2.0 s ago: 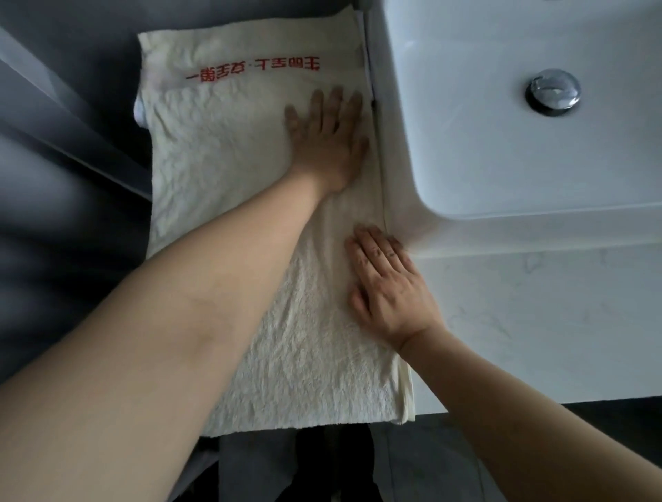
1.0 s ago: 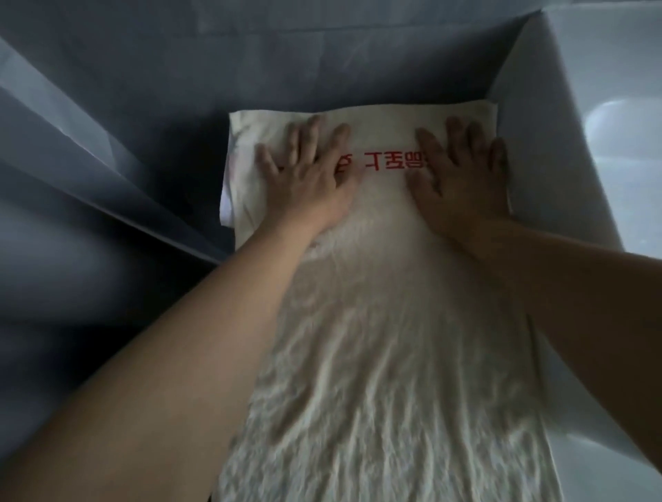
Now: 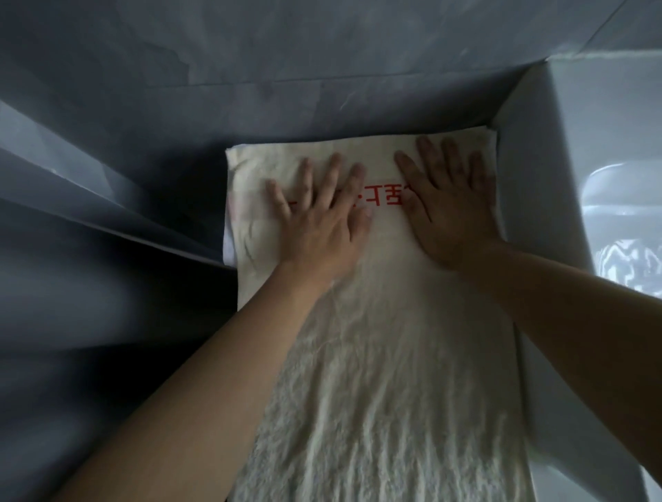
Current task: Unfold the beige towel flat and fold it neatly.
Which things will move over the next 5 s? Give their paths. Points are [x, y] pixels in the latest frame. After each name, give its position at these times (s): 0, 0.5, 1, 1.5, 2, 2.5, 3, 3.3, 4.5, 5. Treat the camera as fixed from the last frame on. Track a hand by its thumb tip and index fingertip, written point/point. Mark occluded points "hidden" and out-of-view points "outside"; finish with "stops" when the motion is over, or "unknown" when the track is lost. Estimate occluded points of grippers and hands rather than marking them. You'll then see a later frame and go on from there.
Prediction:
beige towel with red lettering: [378, 321] [377, 317] [374, 341] [374, 342] [381, 405] [383, 433] [383, 458] [381, 461] [377, 370] [369, 271]
left hand: [364, 205]/[356, 162] [313, 207]/[287, 163] [333, 248]/[306, 194] [339, 329]/[327, 276] [362, 454]/[348, 389] outside outside outside [178, 303]/[195, 319] [226, 155]/[228, 168]
right hand: [406, 192]/[403, 154] [409, 189]/[408, 150] [432, 220]/[442, 171] [400, 326]/[398, 276] [419, 438]/[416, 369] outside outside outside [604, 252]/[592, 249] [504, 121]/[509, 131]

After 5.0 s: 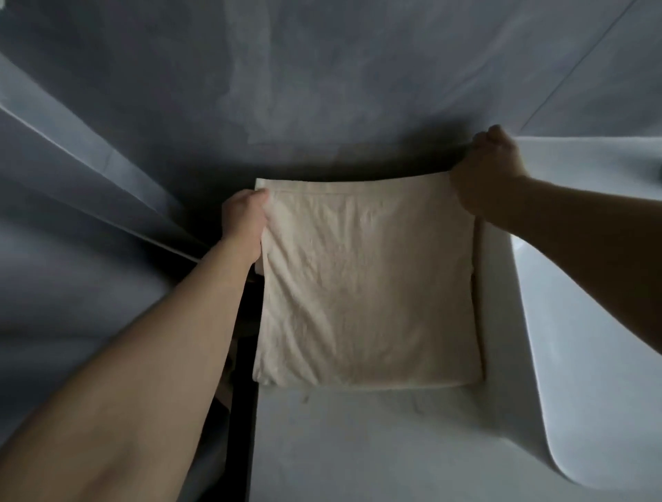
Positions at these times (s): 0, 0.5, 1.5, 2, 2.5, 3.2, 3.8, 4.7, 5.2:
beige towel with red lettering: [367, 282] [370, 282] [370, 283] [369, 281] [368, 279] [369, 281] [367, 277] [366, 288] [363, 265]
left hand: [267, 193]/[269, 203] [272, 193]/[277, 203] [278, 188]/[280, 196] [278, 188]/[271, 193] [329, 230]/[317, 197] [331, 242]/[319, 208] [358, 340]/[353, 301] [276, 381]/[290, 353] [253, 291]/[258, 292]
right hand: [465, 180]/[469, 187] [444, 186]/[446, 171] [365, 184]/[368, 181] [369, 201]/[376, 194] [401, 227]/[410, 194] [407, 240]/[417, 206] [393, 327]/[392, 297] [447, 379]/[430, 344] [472, 295]/[469, 280]

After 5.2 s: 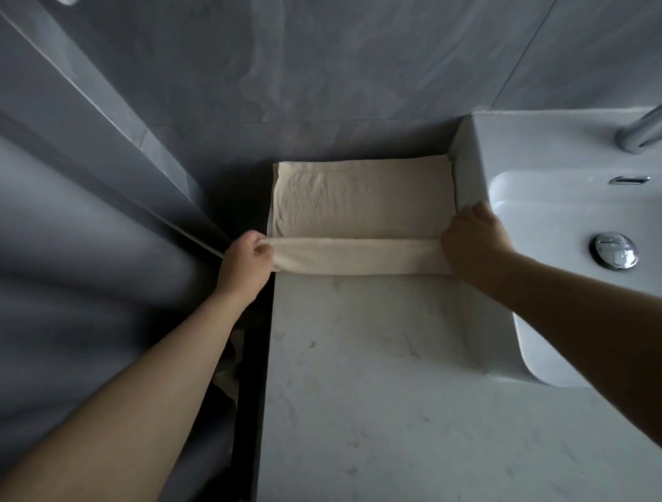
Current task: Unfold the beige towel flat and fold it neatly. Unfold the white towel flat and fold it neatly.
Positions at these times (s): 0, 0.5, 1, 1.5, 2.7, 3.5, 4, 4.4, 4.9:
beige towel with red lettering: [362, 219] [366, 200] stops
left hand: [267, 245]/[271, 246] [267, 168]/[270, 173] [273, 165]/[267, 161] [333, 196]/[325, 167] [614, 324]/[595, 281] outside outside outside outside
right hand: [456, 242]/[455, 233] [457, 162]/[462, 158] [437, 155]/[438, 150] [391, 196]/[398, 170] outside outside outside outside outside

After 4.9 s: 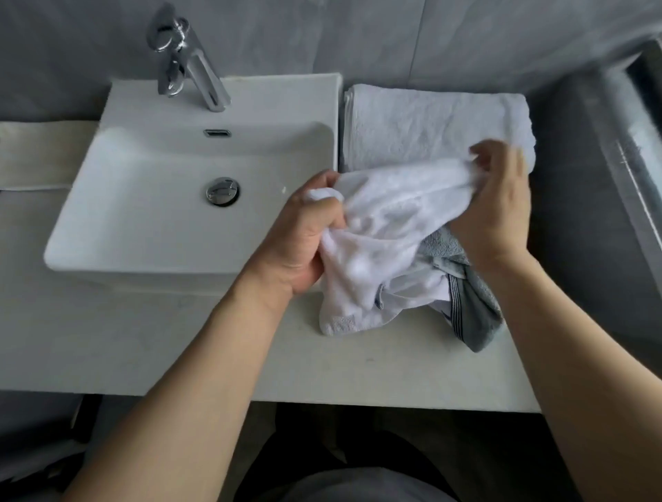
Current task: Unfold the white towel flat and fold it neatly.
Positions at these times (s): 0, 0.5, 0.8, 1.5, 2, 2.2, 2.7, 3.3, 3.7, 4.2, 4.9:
white towel: [383, 223] [375, 236] [327, 251] [59, 271] outside outside [16, 290] [11, 292] [23, 291] [6, 236] [76, 219]
left hand: [345, 225]/[358, 206] [364, 253]/[351, 228] [307, 260]/[308, 251] [19, 281]/[22, 276] outside outside [2, 221]/[16, 234] outside outside outside [5, 136]/[7, 139]
right hand: [452, 188]/[468, 157] [413, 185]/[413, 155] [372, 205]/[379, 181] outside/[31, 211] outside outside [43, 233]/[40, 238] [39, 215]/[53, 198] [55, 222]/[54, 223] [33, 129]/[36, 138] [55, 151]/[67, 131]

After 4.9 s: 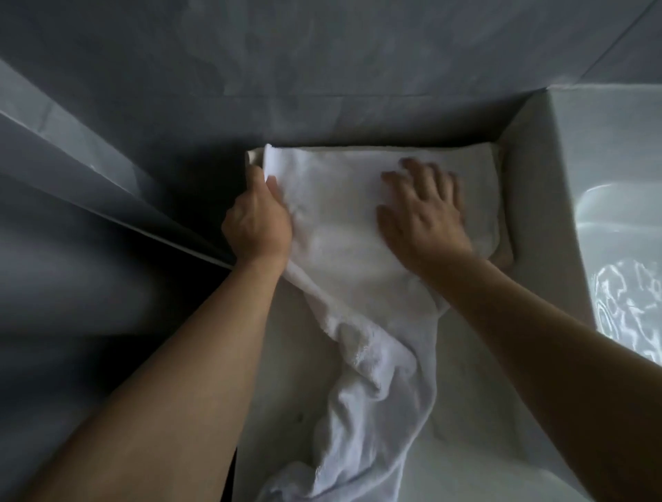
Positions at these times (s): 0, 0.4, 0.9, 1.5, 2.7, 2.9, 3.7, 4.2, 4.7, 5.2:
white towel: [372, 311] [371, 306] [342, 327] [360, 310] [376, 323] [378, 316] [379, 338] [377, 370] [366, 384] [350, 417]
left hand: [268, 174]/[255, 175] [262, 218]/[264, 226] [251, 297]/[254, 314] [341, 214]/[331, 185] [338, 219]/[329, 180] [334, 222]/[327, 181] [351, 338]/[348, 289] [353, 344]/[350, 294] [344, 423]/[306, 408] outside/[263, 478]
right hand: [383, 209]/[390, 169] [379, 210]/[380, 174] [379, 209]/[379, 171] [392, 204]/[402, 166] [409, 196]/[423, 154] [418, 210]/[426, 173] [416, 210]/[425, 165] [455, 423]/[450, 384] [454, 406]/[465, 368] [454, 412]/[498, 375]

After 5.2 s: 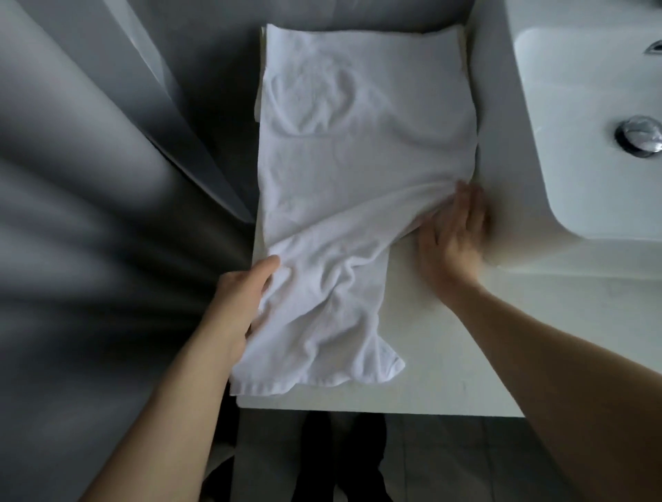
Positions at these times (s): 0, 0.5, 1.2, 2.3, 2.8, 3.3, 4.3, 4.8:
white towel: [346, 212] [340, 206] [380, 225] [385, 232] [378, 231] [380, 220] [388, 196] [377, 212]
left hand: [285, 255]/[276, 269] [285, 269]/[291, 267] [270, 325]/[280, 305] [316, 295]/[300, 247] [312, 226]/[288, 192] [391, 125]/[387, 89] [455, 87]/[450, 54] [346, 232]/[333, 194]
right hand: [429, 219]/[463, 187] [373, 229]/[354, 229] [492, 324]/[500, 290] [447, 285]/[448, 247] [413, 226]/[421, 185] [411, 225]/[423, 186] [409, 227]/[423, 190] [407, 228]/[420, 190]

